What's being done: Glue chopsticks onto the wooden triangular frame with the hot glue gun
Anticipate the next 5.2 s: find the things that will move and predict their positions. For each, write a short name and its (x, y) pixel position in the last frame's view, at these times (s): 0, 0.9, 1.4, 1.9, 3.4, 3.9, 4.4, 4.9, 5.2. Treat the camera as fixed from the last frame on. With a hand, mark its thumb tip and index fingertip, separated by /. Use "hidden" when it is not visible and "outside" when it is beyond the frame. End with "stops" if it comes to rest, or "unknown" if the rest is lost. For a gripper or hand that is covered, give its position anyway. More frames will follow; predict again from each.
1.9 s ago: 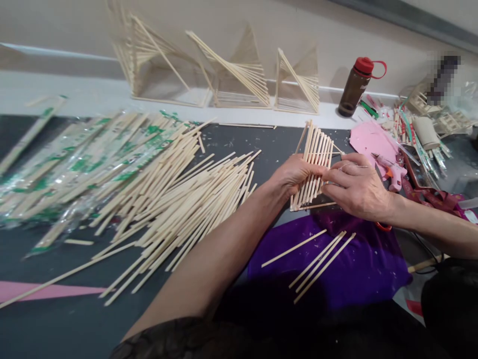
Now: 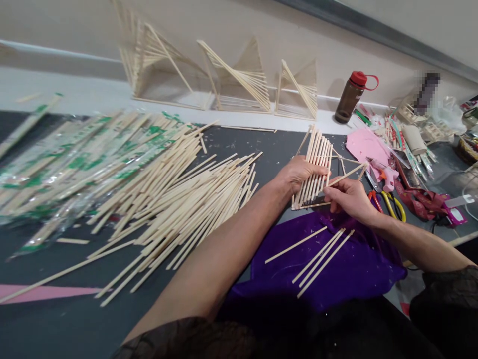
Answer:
pink hot glue gun: (385, 173) (385, 173) (385, 173) (385, 173) (385, 173) (385, 173) (399, 162) (398, 154) (408, 156)
right hand: (321, 191)/(326, 196) (322, 191)/(326, 199) (322, 195)/(322, 199) (321, 191)/(325, 202) (330, 218)/(326, 222) (384, 174)/(389, 186) (396, 165)/(393, 171) (403, 171)/(395, 164) (409, 172)/(405, 167)

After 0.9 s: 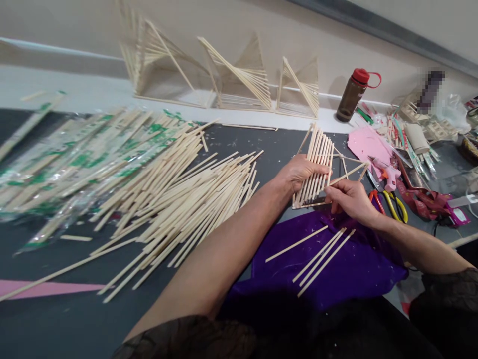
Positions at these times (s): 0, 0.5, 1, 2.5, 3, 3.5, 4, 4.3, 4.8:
pink hot glue gun: (388, 173) (388, 173) (388, 173) (388, 173) (387, 173) (400, 161) (400, 153) (411, 156) (387, 190)
right hand: (322, 190)/(326, 199) (323, 194)/(322, 198) (321, 190)/(325, 201) (331, 217)/(327, 221) (386, 174)/(391, 186) (398, 164)/(395, 170) (404, 170)/(397, 163) (411, 171)/(407, 167) (387, 214)/(380, 206)

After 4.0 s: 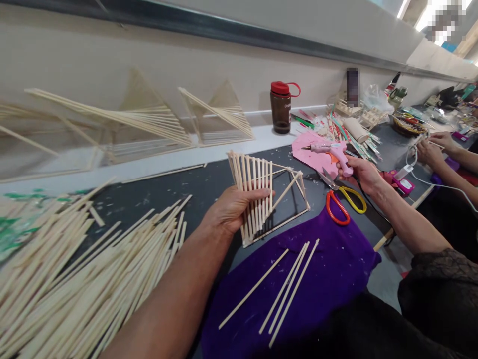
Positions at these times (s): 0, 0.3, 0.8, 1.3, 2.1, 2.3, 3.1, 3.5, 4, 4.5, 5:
pink hot glue gun: (334, 152) (342, 152) (324, 195) (317, 203) (313, 205) (313, 205) (315, 208) (315, 208) (316, 208) (332, 196) (336, 160)
right hand: (345, 165)/(338, 160) (349, 165)/(345, 161) (333, 218)/(326, 212) (329, 222)/(325, 213) (324, 225)/(320, 218) (323, 226)/(319, 217) (324, 227)/(323, 224) (323, 227)/(322, 224) (325, 227)/(323, 223) (338, 221)/(334, 218) (340, 164)/(342, 169)

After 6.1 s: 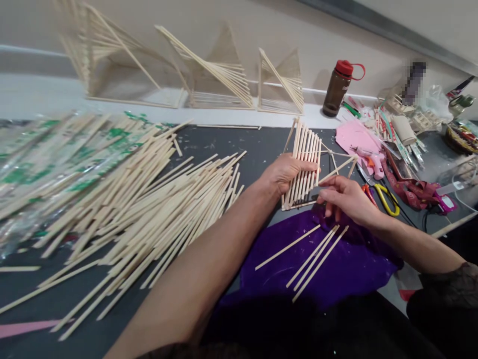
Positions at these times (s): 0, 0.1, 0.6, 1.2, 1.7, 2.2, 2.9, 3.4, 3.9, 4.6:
wooden triangular chopstick frame: (314, 168) (314, 168) (313, 168) (313, 168) (313, 170) (315, 168) (321, 171) (334, 170) (328, 168) (322, 166)
left hand: (319, 170)/(318, 164) (319, 170)/(318, 165) (321, 170)/(317, 165) (320, 171)/(318, 165) (320, 170)/(318, 165) (320, 171)/(318, 167) (310, 160)/(305, 161) (303, 157)/(294, 153) (301, 153)/(291, 147) (300, 154)/(289, 149)
right hand: (317, 195)/(318, 189) (314, 189)/(317, 186) (312, 187)/(316, 186) (313, 187)/(316, 186) (312, 185)/(316, 192) (313, 186)/(317, 195) (341, 195)/(337, 196) (345, 170)/(339, 161) unknown

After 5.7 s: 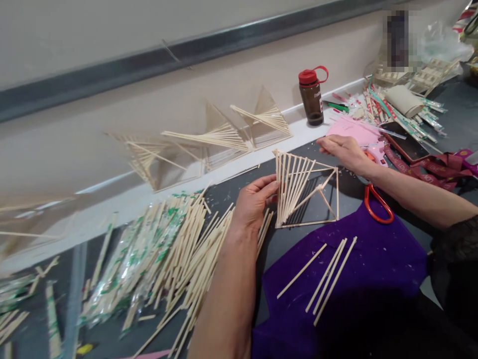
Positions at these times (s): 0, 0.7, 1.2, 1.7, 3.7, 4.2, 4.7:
left hand: (284, 182)/(280, 178) (270, 188)/(267, 180) (255, 265)/(255, 253) (329, 260)/(335, 243) unknown
right hand: (322, 141)/(321, 152) (320, 190)/(313, 197) (363, 183)/(357, 185) (366, 235)/(364, 238) unknown

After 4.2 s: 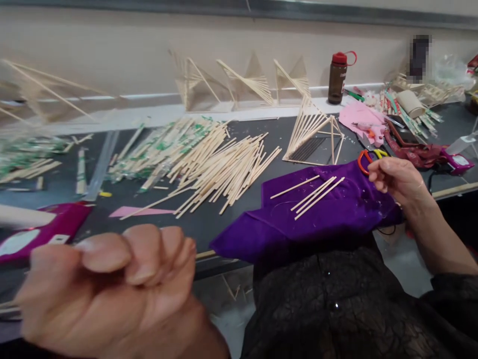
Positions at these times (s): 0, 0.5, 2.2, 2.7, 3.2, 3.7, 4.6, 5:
single wooden chopstick: (295, 186) (295, 186) (295, 186) (299, 179) (315, 149) (313, 100) (313, 127) (313, 127)
right hand: (380, 162)/(371, 168) (326, 222)/(291, 223) (319, 177)/(317, 181) (314, 172)/(317, 175) (341, 141)/(344, 149) (338, 80)/(343, 87) (328, 115)/(330, 117) (327, 117)/(328, 119)

